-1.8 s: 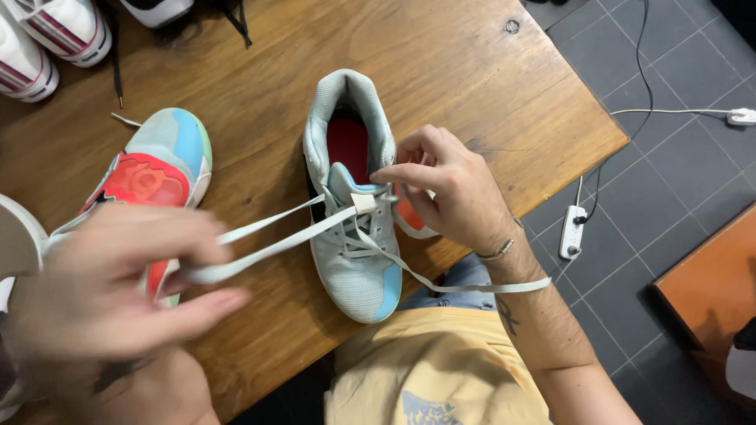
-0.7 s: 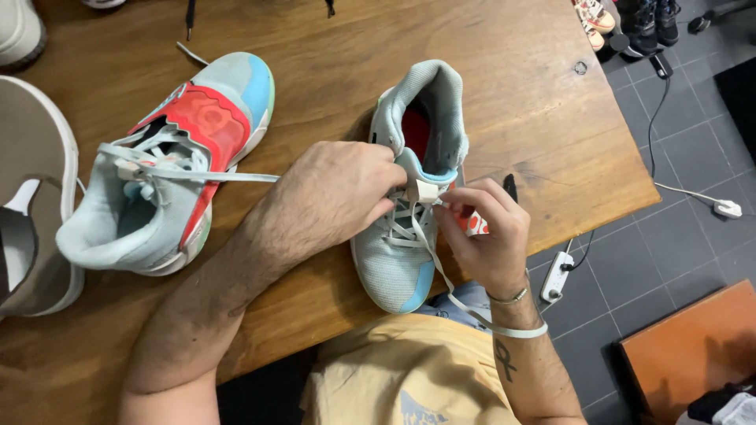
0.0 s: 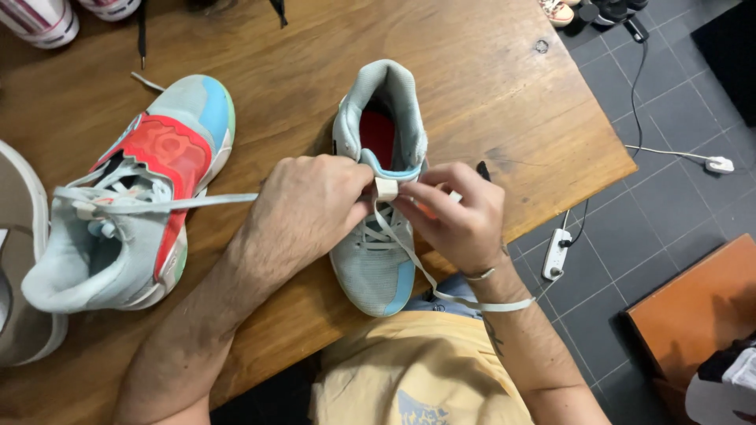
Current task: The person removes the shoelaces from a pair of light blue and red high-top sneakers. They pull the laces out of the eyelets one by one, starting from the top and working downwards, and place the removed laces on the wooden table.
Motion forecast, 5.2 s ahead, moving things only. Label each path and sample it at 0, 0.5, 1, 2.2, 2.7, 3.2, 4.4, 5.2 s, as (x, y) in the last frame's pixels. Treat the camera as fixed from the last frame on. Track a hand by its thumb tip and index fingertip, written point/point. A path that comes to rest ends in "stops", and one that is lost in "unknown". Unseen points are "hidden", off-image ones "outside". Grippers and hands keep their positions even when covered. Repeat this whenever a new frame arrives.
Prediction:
pale flat shoelace: (380, 222) (381, 221) (387, 213) (391, 208) (387, 214) (382, 210) (371, 207) (322, 211)
left hand: (361, 202)/(357, 196) (350, 173)/(350, 140) (356, 172)/(355, 146) (362, 194)/(349, 177) (368, 204)/(363, 205) (361, 210)/(346, 203) (356, 234)/(331, 239) (18, 293)/(76, 325)
right hand: (401, 192)/(401, 183) (443, 197)/(428, 202) (409, 202)/(418, 203) (503, 161)/(506, 167) (398, 198)/(421, 210) (387, 212)/(418, 208) (403, 203)/(421, 203) (412, 204)/(430, 210)

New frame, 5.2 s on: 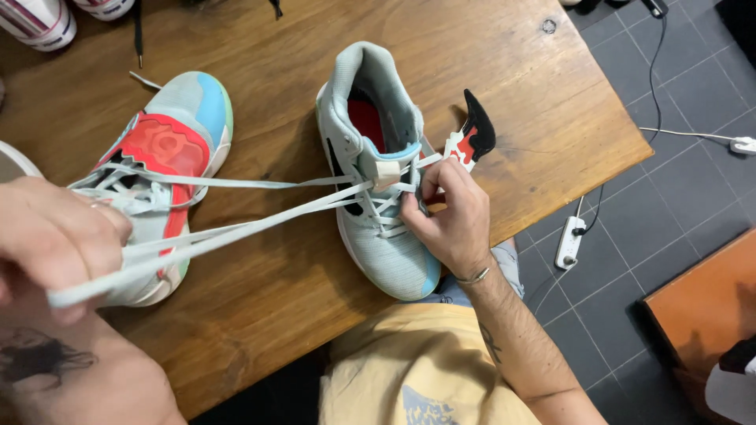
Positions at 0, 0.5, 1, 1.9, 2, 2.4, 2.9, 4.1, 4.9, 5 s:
light blue sneaker with open red and black strap: (379, 172) (382, 164) (397, 154) (373, 160) (371, 159) (371, 159) (366, 156) (370, 162) (375, 156) (392, 145)
pale flat shoelace: (319, 203) (306, 189) (306, 195) (370, 190) (371, 186) (377, 184) (386, 178) (390, 182) (425, 166) (439, 157)
left hand: (0, 295)/(71, 323) (46, 218)/(47, 235) (137, 238)/(83, 202) (392, 123)/(389, 117) (391, 123)/(385, 109) (395, 130)/(385, 116) (388, 106)/(378, 109) (389, 118)/(355, 137) (378, 133)/(348, 145) (378, 132)/(356, 145)
right hand: (413, 193)/(432, 200) (427, 187)/(436, 191) (445, 169)/(451, 174) (404, 182)/(418, 174) (399, 176)/(404, 157) (396, 168)/(399, 164) (448, 168)/(441, 174) (432, 186)/(458, 211) (555, 185)/(558, 197) (558, 155)/(565, 178)

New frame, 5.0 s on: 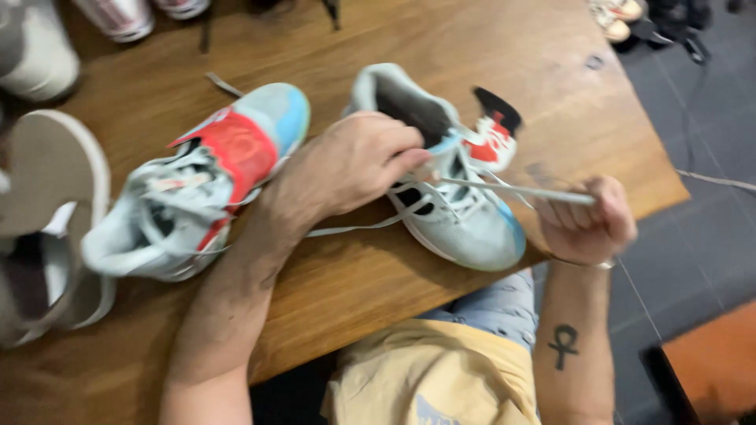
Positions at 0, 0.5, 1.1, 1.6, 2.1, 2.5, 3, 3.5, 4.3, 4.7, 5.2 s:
light blue sneaker with open red and black strap: (439, 171) (430, 170) (428, 169) (437, 165) (440, 165) (439, 165) (438, 163) (431, 162) (443, 158) (450, 153) (453, 153)
pale flat shoelace: (478, 185) (443, 187) (430, 193) (458, 177) (456, 181) (468, 174) (461, 179) (443, 179) (450, 183) (468, 175) (466, 187)
left hand: (428, 157)/(404, 167) (406, 205)/(365, 191) (400, 212)/(386, 227) (421, 215)/(412, 229) (412, 164)/(436, 133) (415, 171)/(415, 142) (393, 184)/(395, 160) (388, 193)/(388, 195) (427, 180)/(417, 183) (428, 179)/(423, 167) (440, 143)/(425, 111)
right hand: (599, 197)/(603, 219) (490, 179)/(506, 173) (451, 178)/(452, 160) (544, 144)/(533, 170) (476, 187)/(482, 176) (543, 173)/(550, 186) (490, 174)/(498, 152) (452, 168)/(456, 166) (462, 166)/(467, 169) (543, 157)/(531, 171) (641, 169)/(642, 195)

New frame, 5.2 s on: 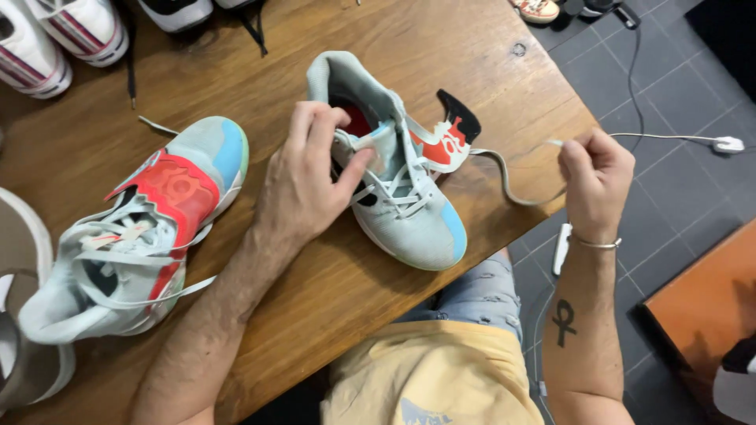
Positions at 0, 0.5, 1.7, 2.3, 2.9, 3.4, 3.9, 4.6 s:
light blue sneaker with open red and black strap: (384, 162) (372, 164) (368, 164) (373, 163) (370, 163) (364, 164) (363, 165) (343, 172)
pale flat shoelace: (413, 189) (393, 197) (389, 198) (387, 207) (364, 221) (341, 251) (315, 258) (340, 214)
left hand: (369, 155)/(347, 126) (346, 154)/(343, 129) (376, 199)/(367, 188) (371, 231)/(367, 235) (329, 303)/(330, 303) outside outside (311, 192)/(303, 190)
right hand: (570, 147)/(574, 171) (415, 191)/(424, 184) (419, 191)/(427, 185) (401, 220)/(429, 214) (407, 218)/(429, 208) (407, 215)/(427, 209) (409, 214)/(429, 207) (395, 215)/(401, 219)

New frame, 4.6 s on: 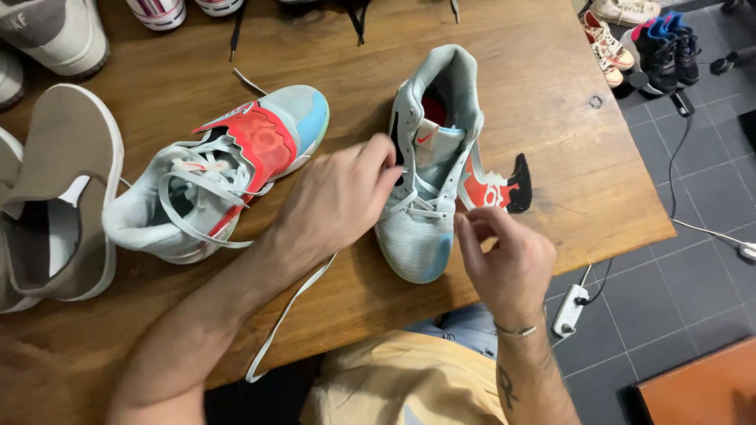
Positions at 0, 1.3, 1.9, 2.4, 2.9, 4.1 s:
pale flat shoelace: (416, 201) (422, 197) (421, 201) (430, 196) (440, 206) (464, 208)
left hand: (396, 172)/(388, 169) (423, 160)/(398, 161) (418, 152)/(390, 149) (421, 156)/(401, 151) (420, 160)/(407, 149) (412, 159)/(400, 147)
right hand: (460, 218)/(465, 222) (444, 198)/(439, 198) (438, 210)/(446, 208) (438, 217)/(449, 205) (465, 224)/(480, 212) (528, 209)/(558, 223)

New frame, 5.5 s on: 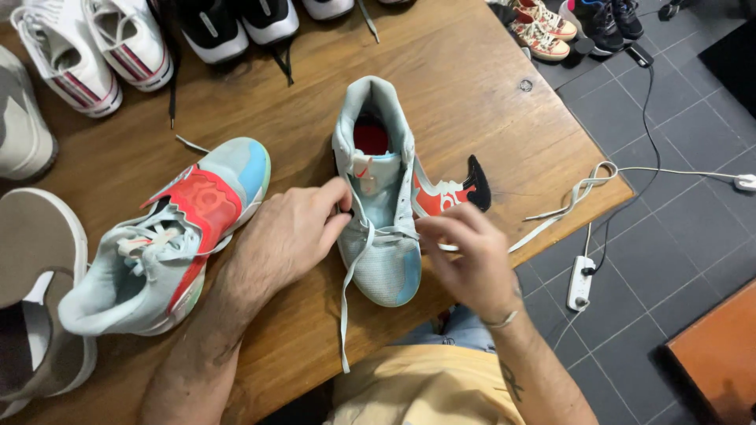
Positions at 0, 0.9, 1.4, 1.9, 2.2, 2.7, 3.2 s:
left hand: (340, 219)/(341, 210) (373, 243)/(359, 240) (369, 274)/(350, 267) (338, 328)/(313, 334) (311, 401)/(304, 392) outside (241, 345)/(261, 329)
right hand: (424, 235)/(412, 225) (385, 303)/(379, 274) (388, 297)/(381, 267) (396, 288)/(381, 267) (382, 295)/(384, 270) stops

